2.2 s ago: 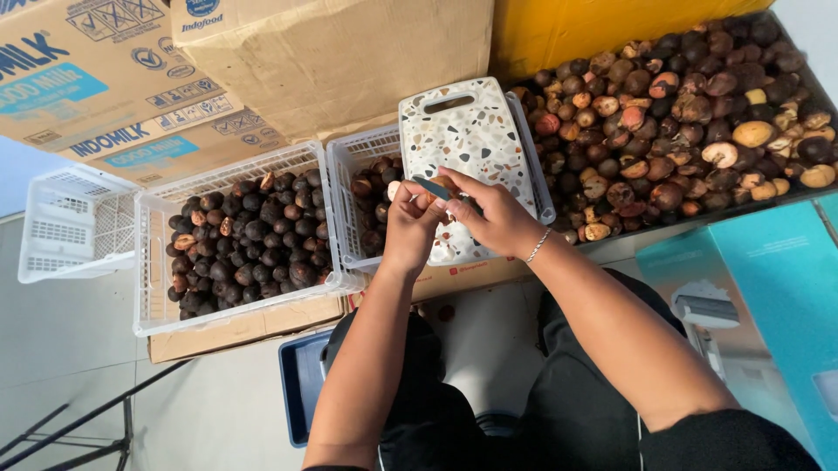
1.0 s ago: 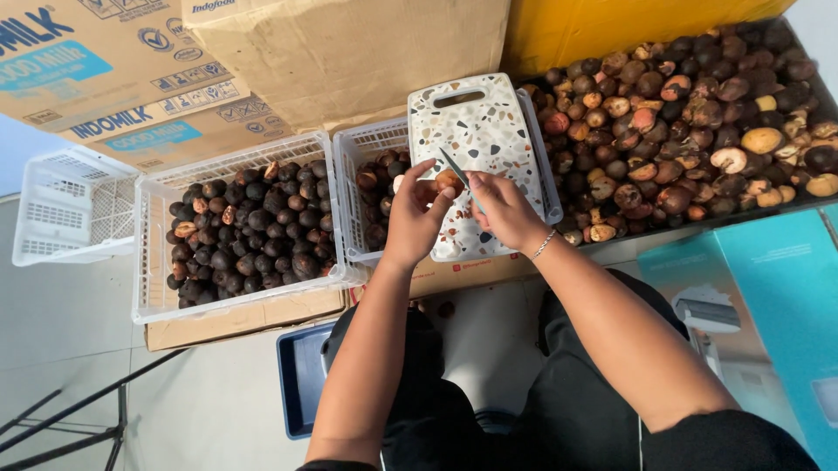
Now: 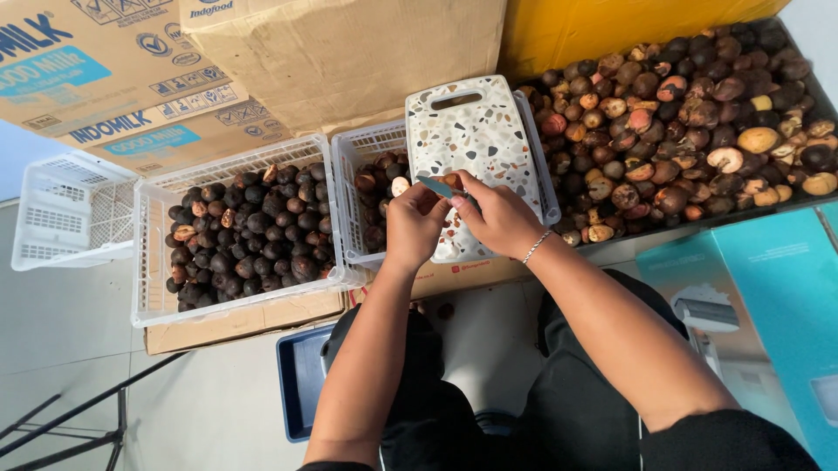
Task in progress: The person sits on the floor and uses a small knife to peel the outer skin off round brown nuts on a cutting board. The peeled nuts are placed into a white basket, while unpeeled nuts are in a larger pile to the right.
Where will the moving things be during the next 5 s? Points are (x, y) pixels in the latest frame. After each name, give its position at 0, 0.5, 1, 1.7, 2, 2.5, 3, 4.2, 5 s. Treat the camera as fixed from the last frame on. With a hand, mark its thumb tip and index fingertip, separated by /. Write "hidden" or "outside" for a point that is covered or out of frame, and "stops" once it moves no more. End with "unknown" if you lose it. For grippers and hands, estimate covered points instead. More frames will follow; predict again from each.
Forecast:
small teal knife: (446, 192) (456, 179) (451, 187) stops

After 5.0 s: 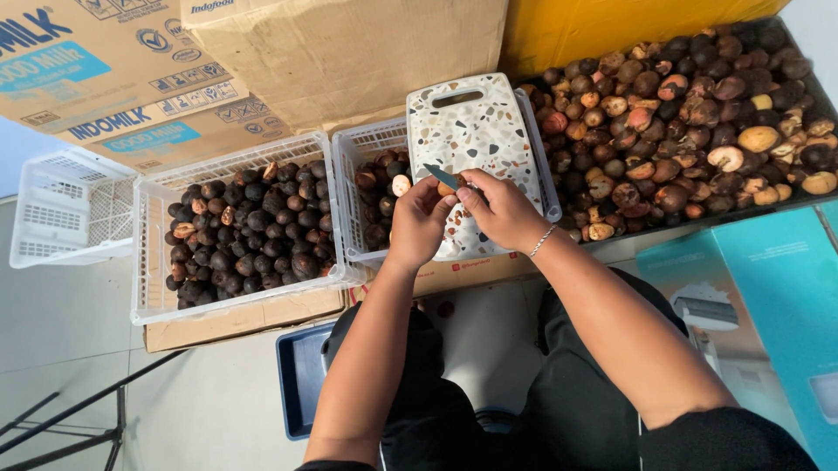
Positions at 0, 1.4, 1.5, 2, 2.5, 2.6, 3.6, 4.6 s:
right hand: (463, 188)/(454, 186) (458, 189)/(448, 178) (458, 192)/(450, 181) (462, 188)/(453, 183) (459, 186)/(447, 176) (459, 187)/(448, 177) (464, 186)/(456, 180) (465, 191)/(449, 168)

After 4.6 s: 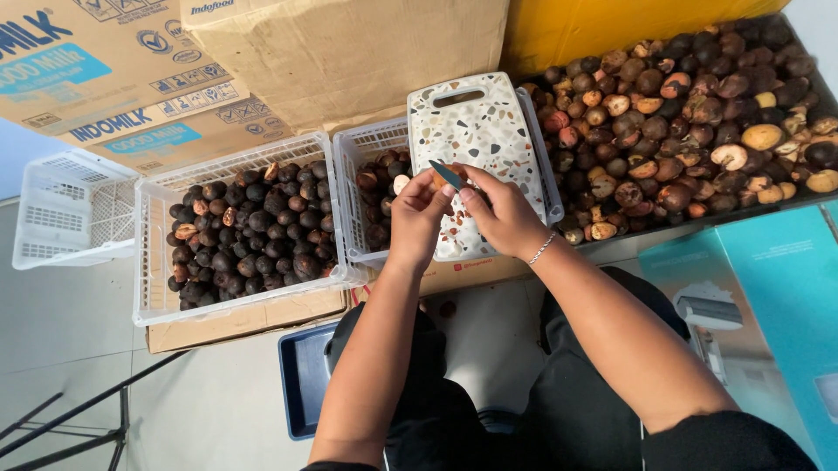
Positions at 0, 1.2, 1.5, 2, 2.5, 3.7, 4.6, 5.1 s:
left hand: (453, 186)/(444, 169) (452, 189)/(442, 169) (456, 190)/(446, 170) (448, 191)/(441, 171) (447, 190)/(441, 173) (438, 188)/(425, 162) (450, 196)/(434, 173) (453, 195)/(445, 182)

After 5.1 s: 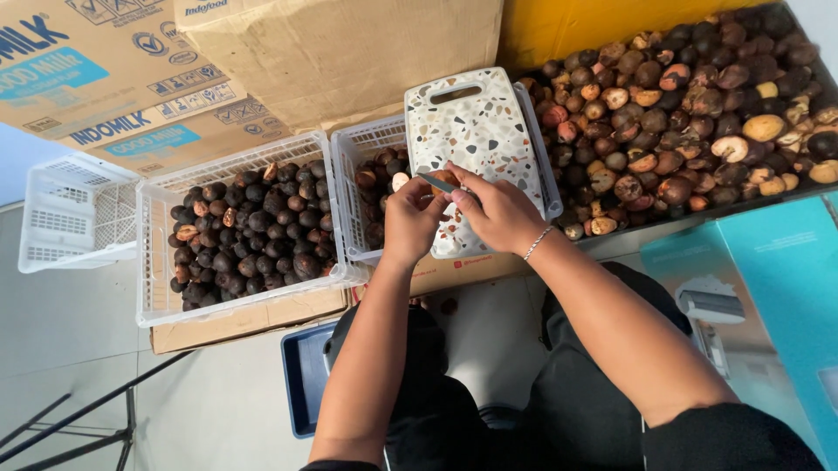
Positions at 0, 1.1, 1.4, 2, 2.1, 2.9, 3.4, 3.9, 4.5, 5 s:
round brown nut: (443, 183) (443, 190) (442, 190) (442, 193) (440, 195) (438, 201) (437, 200) (444, 200) (441, 181) (438, 188)
left hand: (451, 192)/(443, 180) (447, 200)/(441, 189) (448, 202)/(441, 203) (449, 205)/(443, 211) (451, 204)/(449, 201) (446, 212)/(448, 208) (450, 201)/(447, 196) (451, 208)/(451, 204) (448, 191)/(441, 179) (452, 194)/(446, 181)
right hand: (459, 194)/(445, 170) (453, 203)/(447, 183) (456, 202)/(453, 183) (456, 204)/(451, 184) (453, 206)/(451, 186) (454, 203)/(447, 184) (453, 206)/(441, 178) (460, 190)/(450, 183) (462, 196)/(446, 166) (461, 188)/(447, 172)

